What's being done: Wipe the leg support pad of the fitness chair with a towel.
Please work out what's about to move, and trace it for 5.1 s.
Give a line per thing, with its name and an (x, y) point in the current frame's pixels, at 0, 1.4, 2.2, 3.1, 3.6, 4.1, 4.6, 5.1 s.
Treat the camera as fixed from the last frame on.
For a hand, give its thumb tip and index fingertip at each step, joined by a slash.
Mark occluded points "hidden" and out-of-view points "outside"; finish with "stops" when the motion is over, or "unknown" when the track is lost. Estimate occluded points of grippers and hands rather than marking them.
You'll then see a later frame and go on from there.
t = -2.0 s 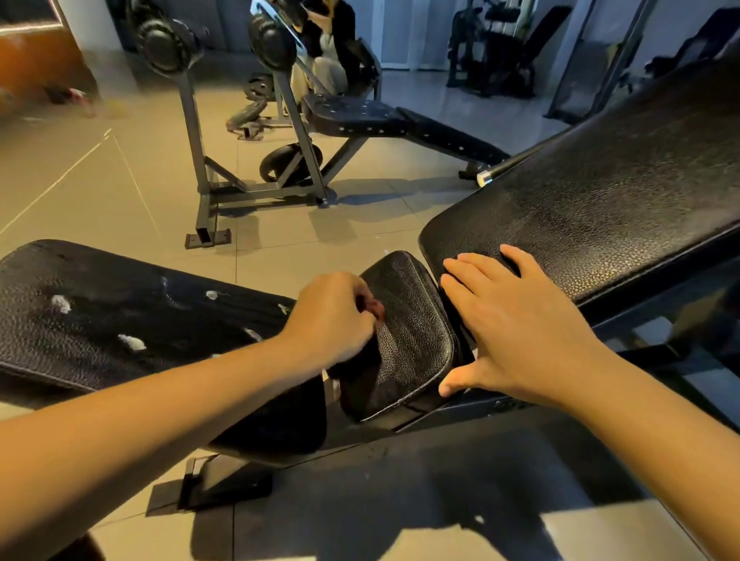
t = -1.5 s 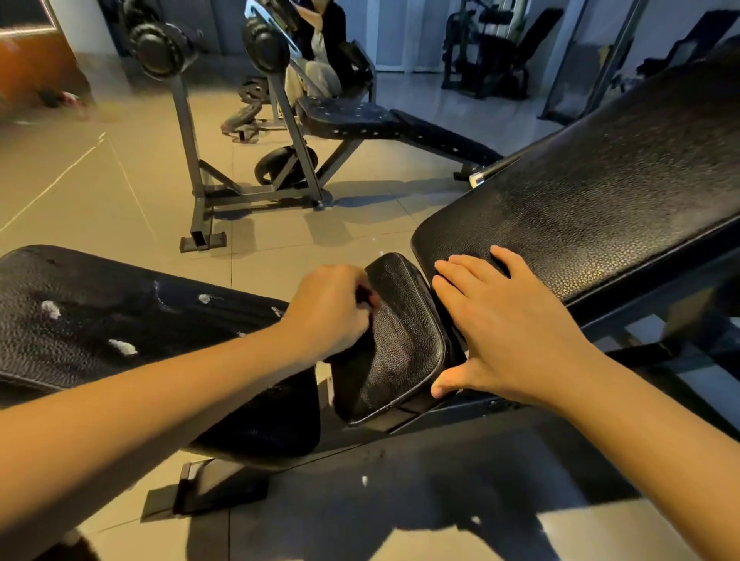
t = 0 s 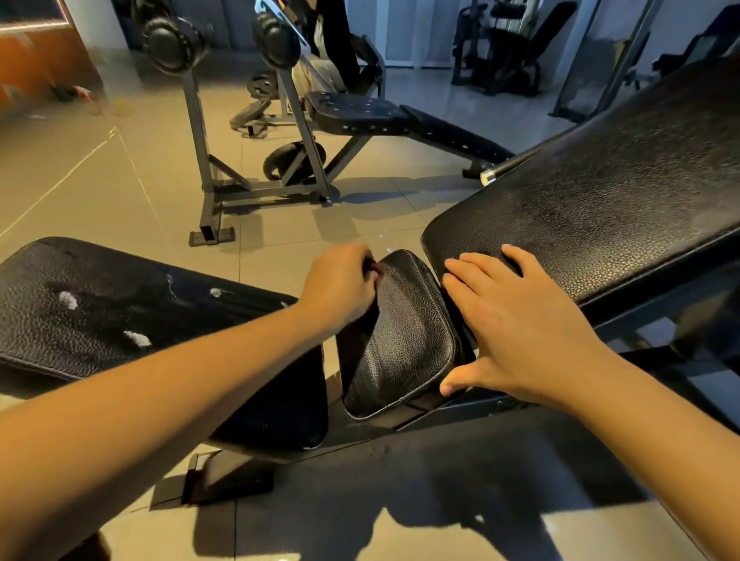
small red towel: (373, 273) (358, 346) (397, 344) (415, 324) (384, 270) (387, 260) (367, 293) (358, 335)
left hand: (375, 268)/(375, 262) (354, 342)/(358, 332) (395, 339)/(404, 328) (413, 320)/(422, 309) (390, 267)/(390, 260) (387, 250)/(385, 247) (362, 276)/(360, 273) (355, 324)/(354, 318)

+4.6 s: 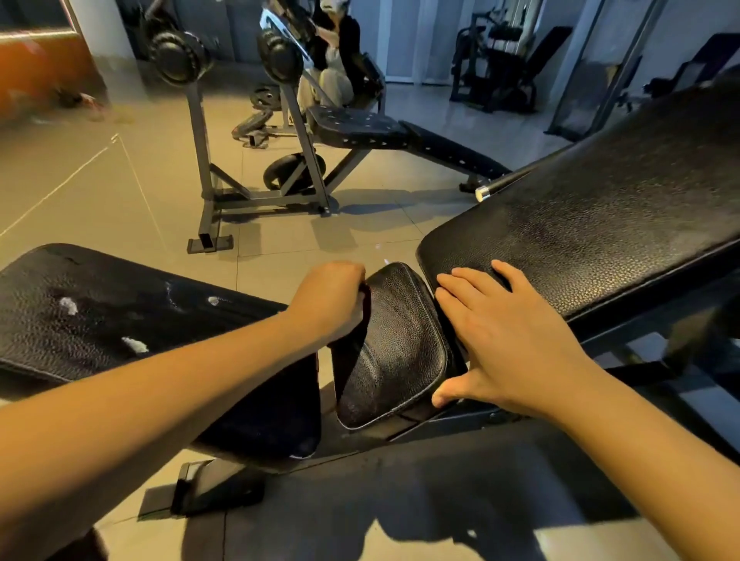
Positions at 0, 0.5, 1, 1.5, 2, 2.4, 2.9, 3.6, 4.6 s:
small red towel: (363, 303) (353, 345) (382, 357) (390, 375) (376, 328) (383, 327) (353, 347) (370, 353) (377, 393)
left hand: (358, 287)/(357, 284) (350, 334)/(350, 328) (381, 358)/(390, 344) (393, 364)/(398, 354) (375, 321)/(377, 312) (388, 324)/(391, 310) (355, 342)/(357, 332) (379, 320)/(374, 301) (362, 426)/(376, 406)

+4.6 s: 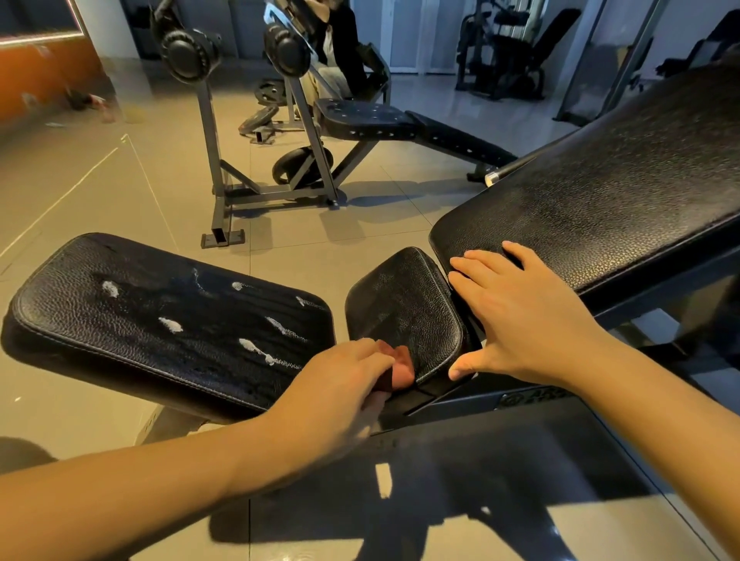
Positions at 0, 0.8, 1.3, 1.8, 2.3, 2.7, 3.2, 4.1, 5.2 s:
small red towel: (395, 369) (376, 322) (360, 297) (367, 283) (375, 271) (407, 299) (422, 327) (441, 317) (433, 271)
left hand: (382, 400)/(395, 381) (374, 324)/(372, 319) (368, 284)/(358, 278) (368, 281)/(365, 275) (375, 265)/(373, 257) (402, 290)/(408, 280) (420, 311)/(427, 304) (443, 308)/(447, 298) (433, 267)/(433, 261)
right hand: (448, 377)/(466, 284) (445, 376)/(464, 285) (445, 373)/(462, 284) (445, 372)/(463, 286) (445, 379)/(463, 287) (450, 382)/(467, 282) (447, 380)/(471, 278) (449, 382)/(484, 275) (449, 379)/(489, 275)

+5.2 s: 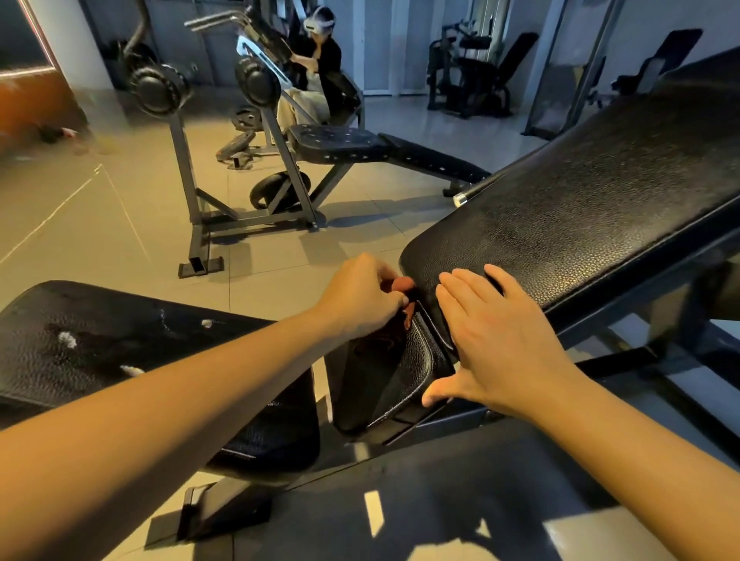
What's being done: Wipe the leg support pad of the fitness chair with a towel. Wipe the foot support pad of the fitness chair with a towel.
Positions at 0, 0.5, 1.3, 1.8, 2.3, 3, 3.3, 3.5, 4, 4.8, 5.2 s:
small red towel: (404, 296) (432, 489) (299, 475) (229, 532) (237, 525) (176, 494) (233, 503) (127, 485) (99, 492) (122, 495) (144, 493)
left hand: (404, 292)/(403, 286) (436, 463)/(444, 457) (301, 451)/(297, 422) (209, 540)/(221, 515) (54, 478)/(78, 428) (56, 445)/(58, 374) (48, 437)/(55, 371) (45, 442)/(20, 350) (52, 427)/outside (55, 428)/outside (60, 427)/outside
right hand: (423, 408)/(457, 298) (464, 358)/(437, 304) (317, 443)/(316, 446) (242, 481)/(242, 476) (267, 497)/(263, 511) (208, 470)/(195, 482) (259, 483)/(241, 494) (161, 460)/(125, 486) (137, 466)/(120, 479) (148, 469)/(137, 480) (170, 471)/(157, 483)

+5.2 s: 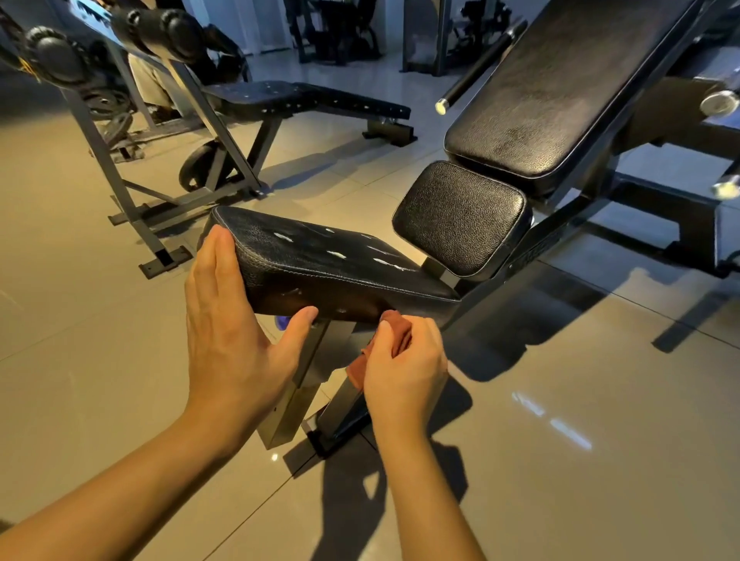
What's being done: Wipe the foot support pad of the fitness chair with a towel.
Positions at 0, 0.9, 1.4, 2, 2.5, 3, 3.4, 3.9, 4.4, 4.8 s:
small red towel: (379, 344) (380, 331) (388, 329) (439, 334) (454, 331) (448, 335) (440, 332) (448, 330) (441, 334) (429, 338)
right hand: (391, 321)/(388, 331) (385, 310)/(382, 316) (391, 313)/(389, 319) (446, 318)/(445, 327) (459, 318)/(456, 323) (457, 322)/(453, 331) (451, 320)/(447, 328) (455, 315)/(455, 323) (449, 318)/(444, 327) (435, 322)/(433, 331)

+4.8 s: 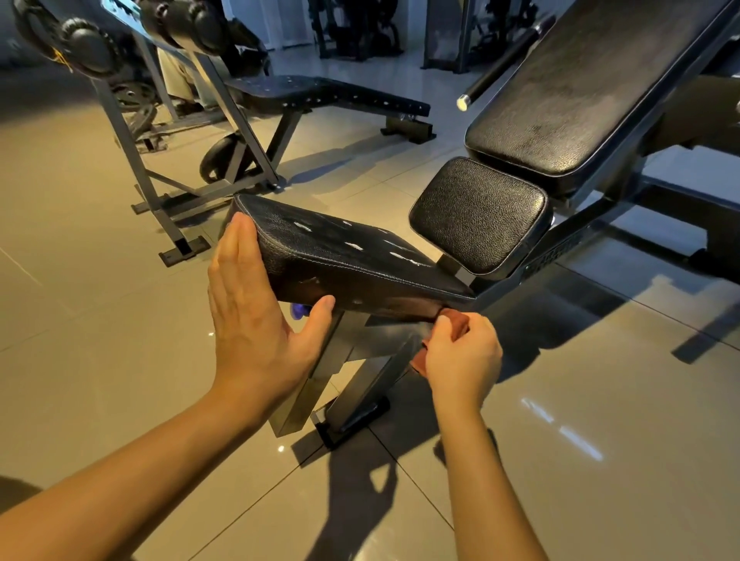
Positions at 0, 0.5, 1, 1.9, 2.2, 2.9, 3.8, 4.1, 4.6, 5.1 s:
small red towel: (443, 333) (405, 326) (385, 318) (381, 324) (422, 339) (359, 325) (270, 338) (313, 340) (274, 341) (276, 346)
left hand: (327, 294)/(248, 217) (312, 292)/(244, 216) (311, 292)/(245, 217) (306, 291)/(246, 215) (298, 291)/(248, 216) (296, 290)/(248, 215) (251, 283)/(249, 217) (253, 280)/(249, 214) (240, 278)/(248, 215) (244, 282)/(248, 216)
right hand: (449, 317)/(447, 326) (413, 308)/(413, 324) (379, 300)/(380, 312) (382, 297)/(382, 311) (437, 316)/(434, 329) (359, 303)/(357, 310) (275, 277)/(291, 289) (331, 280)/(338, 299) (284, 279)/(295, 287) (278, 286)/(290, 292)

